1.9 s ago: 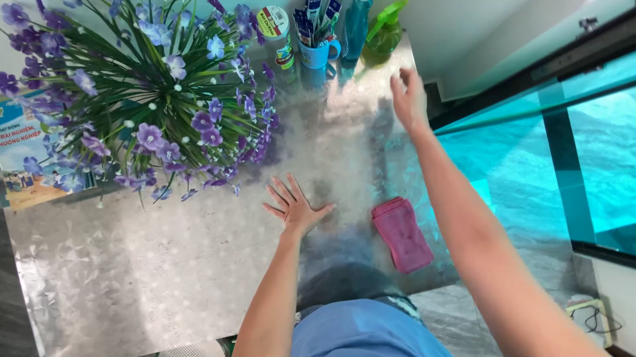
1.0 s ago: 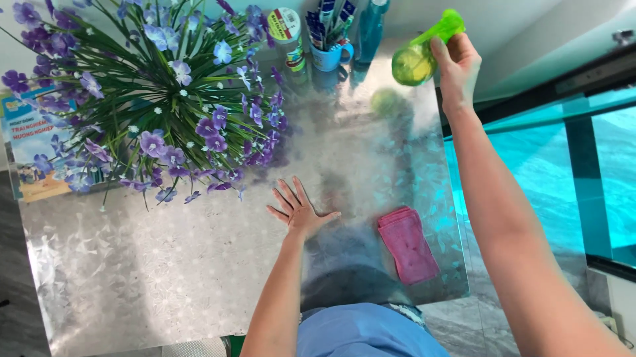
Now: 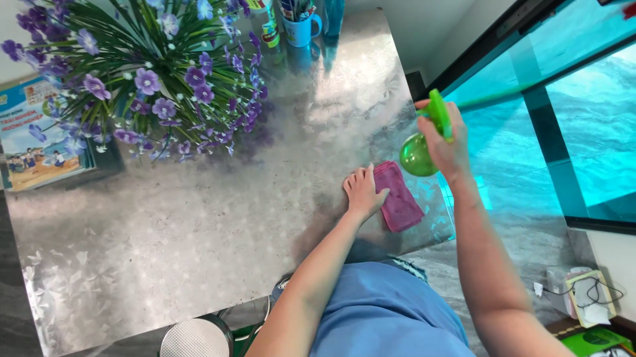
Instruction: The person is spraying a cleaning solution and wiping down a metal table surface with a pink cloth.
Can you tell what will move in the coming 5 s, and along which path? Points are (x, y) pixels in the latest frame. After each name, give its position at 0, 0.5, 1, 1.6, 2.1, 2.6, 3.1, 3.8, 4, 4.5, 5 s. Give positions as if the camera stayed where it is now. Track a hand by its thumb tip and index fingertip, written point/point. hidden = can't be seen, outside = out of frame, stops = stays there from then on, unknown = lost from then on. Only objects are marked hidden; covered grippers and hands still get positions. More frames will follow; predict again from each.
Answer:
green spray bottle: (424, 144) (397, 170) (379, 164) (376, 157) (362, 160) (335, 171) (320, 182) (319, 180) (332, 176) (366, 174) (386, 189)
folded pink cloth: (397, 197) (382, 213) (309, 235) (304, 232) stops
left hand: (387, 192)/(370, 165) (361, 209)/(351, 188) (322, 211)/(295, 187) (335, 232)/(301, 189) unknown
right hand: (422, 120)/(420, 108) (388, 135)/(394, 133) (372, 125)/(378, 126) (369, 121)/(374, 121) (352, 124)/(358, 125) (320, 138)/(328, 137) (300, 151)/(309, 151) (302, 147)/(306, 145) (321, 139)/(329, 139) (361, 137)/(366, 137) (382, 152)/(388, 155)

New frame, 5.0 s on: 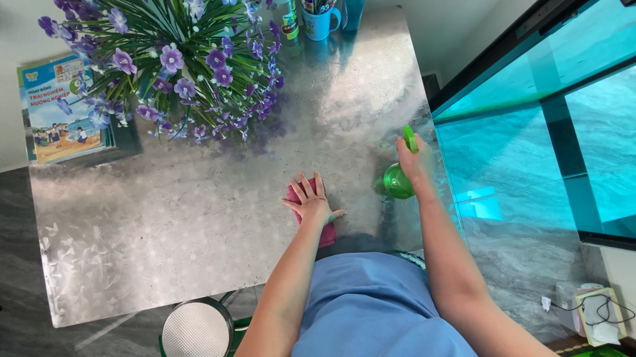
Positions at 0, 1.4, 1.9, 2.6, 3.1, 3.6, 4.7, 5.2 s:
green spray bottle: (399, 176) (332, 217) (329, 226) (357, 220) (380, 215) (406, 210) (340, 244) (323, 252)
folded pink cloth: (313, 211) (264, 231) (262, 233) (265, 232) (267, 233) (268, 232) (265, 234) (258, 236)
left hand: (345, 216)/(314, 171) (279, 222)/(238, 207) (293, 232)/(245, 203) (295, 235)/(247, 204) (297, 235)/(249, 204) (299, 235)/(252, 203) (292, 239)/(253, 204) (282, 242)/(256, 207)
right hand: (399, 138)/(403, 143) (317, 184)/(324, 180) (310, 195)/(316, 189) (352, 187)/(358, 186) (378, 182)/(383, 180) (409, 177)/(414, 175) (326, 211)/(333, 203) (310, 221)/(317, 212)

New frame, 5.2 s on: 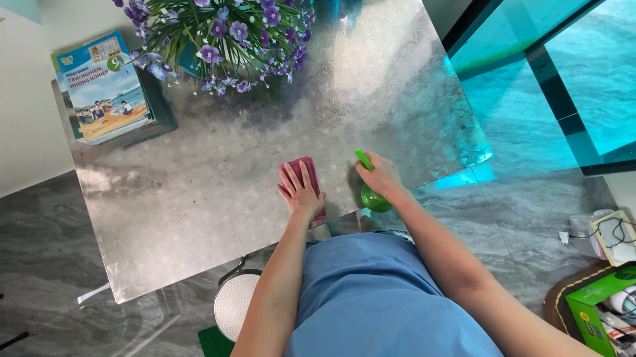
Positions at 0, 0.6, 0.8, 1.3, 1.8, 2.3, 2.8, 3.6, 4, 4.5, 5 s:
green spray bottle: (373, 193) (388, 195) (395, 193) (427, 188) (451, 176) (466, 179) (457, 198) (421, 214) (431, 220) (455, 214) (479, 199)
folded pink cloth: (303, 190) (299, 189) (299, 191) (305, 195) (326, 195) (329, 192) (329, 190) (330, 190) (330, 188) (331, 188) (318, 188)
left hand: (326, 195)/(299, 162) (321, 197)/(302, 164) (320, 199)/(301, 165) (326, 201)/(306, 168) (347, 201)/(325, 169) (349, 199)/(328, 167) (348, 196)/(329, 166) (349, 194)/(331, 165) (350, 194)/(332, 165) (350, 194)/(332, 165) (331, 196)/(320, 168)
right hand: (357, 164)/(361, 157) (379, 161)/(385, 161) (389, 159)/(395, 161) (421, 154)/(426, 155) (450, 141)/(453, 143) (468, 144)/(471, 146) (453, 164)/(458, 166) (401, 190)/(405, 186) (415, 195)/(418, 192) (453, 181)/(455, 182) (487, 165)/(487, 166)

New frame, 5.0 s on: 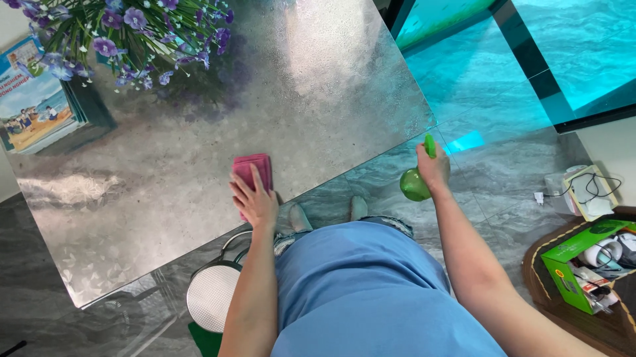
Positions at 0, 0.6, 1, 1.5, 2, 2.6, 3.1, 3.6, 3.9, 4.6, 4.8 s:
green spray bottle: (416, 179) (361, 194) (326, 195) (300, 196) (276, 183) (259, 146) (245, 147) (224, 156) (208, 162) (175, 175) (163, 181)
folded pink cloth: (253, 184) (207, 207) (205, 207) (203, 207) (199, 207) (193, 206) (163, 216) (156, 220) (156, 221) (152, 225) (151, 225)
left hand: (271, 191)/(252, 164) (228, 205)/(196, 191) (229, 205)/(196, 191) (231, 203)/(196, 189) (228, 205)/(193, 190) (218, 203)/(187, 189) (190, 208)/(153, 204) (185, 211)/(144, 212) stops
right hand: (420, 144)/(423, 144) (344, 166)/(351, 162) (304, 170)/(312, 167) (276, 170)/(282, 163) (249, 160)/(257, 156) (233, 118)/(242, 115) (217, 121)/(228, 121) (193, 133)/(203, 131) (177, 143)/(188, 140) (143, 160)/(153, 155) (128, 168)/(140, 162)

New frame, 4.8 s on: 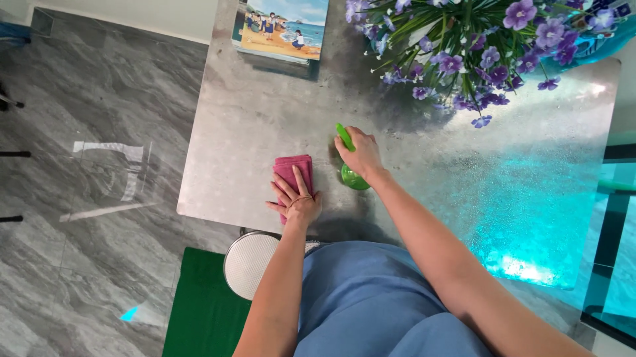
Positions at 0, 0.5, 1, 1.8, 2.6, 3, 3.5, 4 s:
green spray bottle: (352, 171) (309, 161) (276, 156) (271, 155) (301, 147) (316, 177) (306, 197) (288, 216)
folded pink cloth: (294, 185) (290, 186) (288, 186) (287, 186) (289, 182) (344, 195) stops
left hand: (321, 194)/(293, 167) (317, 194)/(290, 167) (316, 194)/(290, 168) (315, 191)/(292, 165) (323, 192)/(294, 159) (323, 192)/(286, 145) (323, 203)/(292, 172) (293, 214)/(287, 189)
right hand: (337, 138)/(345, 138) (285, 130)/(294, 130) (250, 134)/(258, 129) (249, 139)/(255, 131) (280, 122)/(276, 121) (288, 164)/(294, 143) (292, 233)/(289, 170) (271, 218)/(268, 184)

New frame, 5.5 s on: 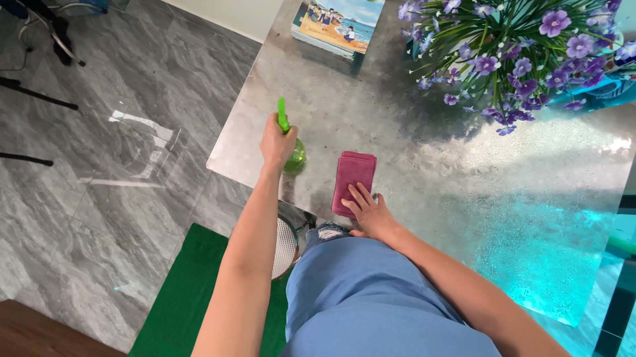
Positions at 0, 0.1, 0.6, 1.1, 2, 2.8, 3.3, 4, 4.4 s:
green spray bottle: (292, 147) (291, 148) (288, 154) (286, 169) (266, 208) (293, 212) (305, 185) (319, 168) (300, 201)
left hand: (293, 127)/(282, 116) (290, 128)/(278, 116) (286, 131)/(273, 124) (281, 148)/(267, 142) (262, 190)/(249, 188) (291, 192)/(277, 187) (304, 166)/(292, 157) (322, 150)/(311, 140) (302, 183)/(290, 175)

